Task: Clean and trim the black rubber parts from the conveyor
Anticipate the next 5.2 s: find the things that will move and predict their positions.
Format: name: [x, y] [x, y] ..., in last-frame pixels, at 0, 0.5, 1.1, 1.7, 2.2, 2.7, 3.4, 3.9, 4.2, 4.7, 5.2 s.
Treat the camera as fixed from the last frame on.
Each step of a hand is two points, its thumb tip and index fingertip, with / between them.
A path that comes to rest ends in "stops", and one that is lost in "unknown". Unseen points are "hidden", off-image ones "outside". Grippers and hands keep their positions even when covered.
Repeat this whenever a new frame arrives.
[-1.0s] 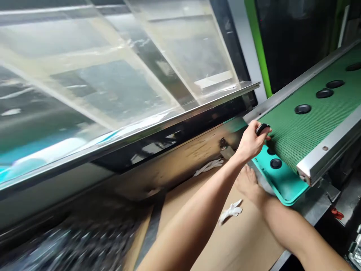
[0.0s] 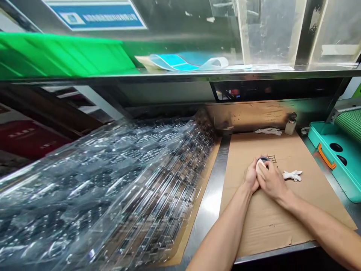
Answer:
round black rubber part: [262, 161] [262, 162] [261, 164] [262, 166] [260, 168] [263, 164] [264, 164] [258, 159] [257, 158] [272, 170] [272, 170]
cream half-round sponge: [261, 166] [268, 162] [275, 160] [266, 163] [264, 165] [281, 159] [269, 164] [290, 151] stops
small white cloth: [293, 175] [293, 175] [293, 175] [293, 175] [293, 175] [293, 175] [293, 175] [293, 175] [304, 180] [278, 164] hidden
left hand: [257, 156]/[263, 152] [259, 158]/[263, 155] [257, 156]/[264, 155] [260, 158]/[266, 158] [260, 159]/[266, 159] [259, 159]/[266, 157] [261, 158]/[269, 155] [250, 154]/[259, 152] [249, 154]/[265, 153] [265, 156]/[279, 165] [267, 156]/[278, 169]
right hand: [263, 166]/[262, 158] [268, 166]/[267, 159] [273, 161]/[274, 154] [267, 163]/[268, 160] [267, 162]/[268, 157] [279, 153]/[278, 156] [268, 162]/[266, 158] [286, 154]/[288, 147] [293, 165]/[296, 166] [277, 161]/[274, 158] [275, 163]/[273, 161]

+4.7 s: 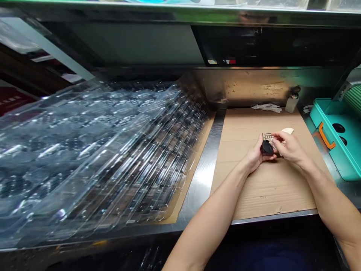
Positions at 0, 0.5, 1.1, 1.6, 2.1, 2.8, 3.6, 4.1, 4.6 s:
round black rubber part: [267, 148] [267, 149] [269, 151] [269, 149] [265, 144] [251, 139] [229, 176] stops
cream half-round sponge: [288, 132] [288, 132] [288, 132] [288, 132] [285, 135] [291, 136] [284, 139] hidden hidden
small white cloth: [273, 142] hidden hidden [277, 144] [306, 165] stops
left hand: [261, 134]/[275, 145] [263, 134]/[274, 148] [268, 137]/[274, 154] [273, 141]/[272, 143] [275, 149]/[266, 135] [248, 135]/[250, 130] [252, 163]/[247, 153] outside outside
right hand: [274, 140]/[271, 137] [272, 142]/[269, 140] [274, 143]/[271, 143] [278, 141]/[276, 141] [285, 137]/[283, 131] [265, 151]/[263, 147] [281, 142]/[284, 139] unknown

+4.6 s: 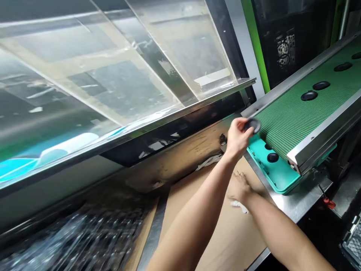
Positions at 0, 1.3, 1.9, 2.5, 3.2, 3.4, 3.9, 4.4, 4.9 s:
round black rubber part: [253, 126] [210, 198] [206, 199] [210, 198] [212, 198] [212, 196] [204, 196] [206, 200] [214, 203]
cream half-round sponge: hidden [205, 189] [208, 199] [214, 197] [209, 189] [212, 186] [228, 177] [220, 180] [211, 185]
small white cloth: [240, 206] [240, 206] [240, 206] [240, 206] [240, 206] [240, 206] [240, 206] [209, 203] hidden
left hand: [253, 131]/[248, 123] [204, 192]/[207, 187] [198, 193]/[205, 189] [202, 193]/[209, 189] [204, 193]/[210, 188] [204, 194]/[210, 190] [196, 196]/[204, 186] [198, 196]/[210, 188] [203, 191]/[221, 198]

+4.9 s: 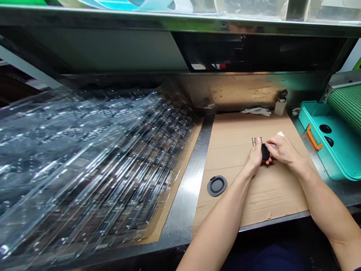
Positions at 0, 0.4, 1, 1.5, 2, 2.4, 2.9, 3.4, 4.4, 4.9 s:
left hand: [259, 137]/[271, 152] [261, 137]/[270, 152] [269, 142]/[273, 154] [267, 139]/[272, 151] [255, 136]/[269, 144] [258, 135]/[270, 149] [257, 137]/[268, 150] [256, 138]/[266, 148] [255, 137]/[268, 145] [259, 137]/[271, 152]
right hand: [268, 145]/[266, 149] [269, 141]/[268, 146] [285, 98]/[285, 98] [285, 94]/[286, 95] [265, 141]/[266, 144] [265, 144]/[264, 146] [263, 144]/[262, 146] [263, 144]/[262, 147] [264, 143]/[263, 146] [265, 146]/[265, 149]

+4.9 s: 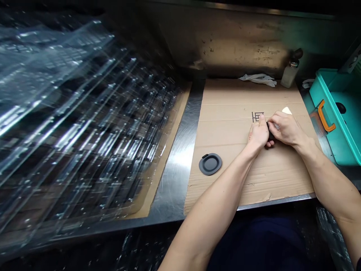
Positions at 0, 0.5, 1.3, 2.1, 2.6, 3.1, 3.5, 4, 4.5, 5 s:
round black rubber part: [270, 133] [270, 133] [259, 121] [258, 122] [259, 121] [264, 118] [278, 122] [277, 123] [245, 106] [239, 106]
cream half-round sponge: [287, 111] [287, 111] [281, 110] [269, 117] [284, 115] [283, 115] [283, 110] [281, 112] [283, 116] [282, 120]
left hand: [263, 112]/[275, 132] [264, 113]/[275, 133] [252, 113]/[263, 113] [253, 115]/[262, 114] [248, 114]/[262, 111] [264, 113]/[265, 106] [289, 128]/[272, 100] [290, 129]/[279, 106] [245, 98]/[243, 103] [252, 97]/[242, 91]
right hand: [270, 123]/[268, 127] [269, 124]/[268, 128] [276, 117]/[274, 113] [261, 131]/[256, 127] [279, 120]/[279, 120] [279, 120]/[279, 115] [282, 122]/[279, 115] [281, 123]/[279, 115] [278, 119]/[279, 116] [272, 122]/[273, 118]

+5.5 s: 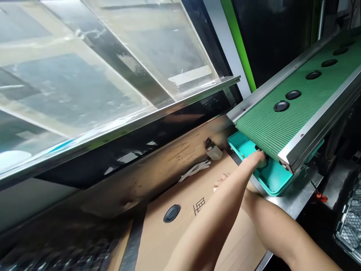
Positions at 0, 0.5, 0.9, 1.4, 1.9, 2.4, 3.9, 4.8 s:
round black rubber part: [263, 161] [225, 175] [193, 214] [189, 215] [190, 220] [189, 218] [187, 217] [196, 212]
cream half-round sponge: [218, 187] [219, 185] [220, 183] [189, 208] [180, 213] [191, 221] [214, 189] [214, 189]
small white cloth: [232, 204] [232, 204] [232, 204] [232, 204] [232, 204] [232, 204] [244, 198] [230, 157]
left hand: [272, 148]/[269, 149] [227, 171]/[228, 172] [200, 205]/[200, 204] [188, 204]/[195, 203] [185, 210]/[201, 201] [188, 205]/[197, 198] [182, 213]/[194, 199] [187, 202]/[203, 195]

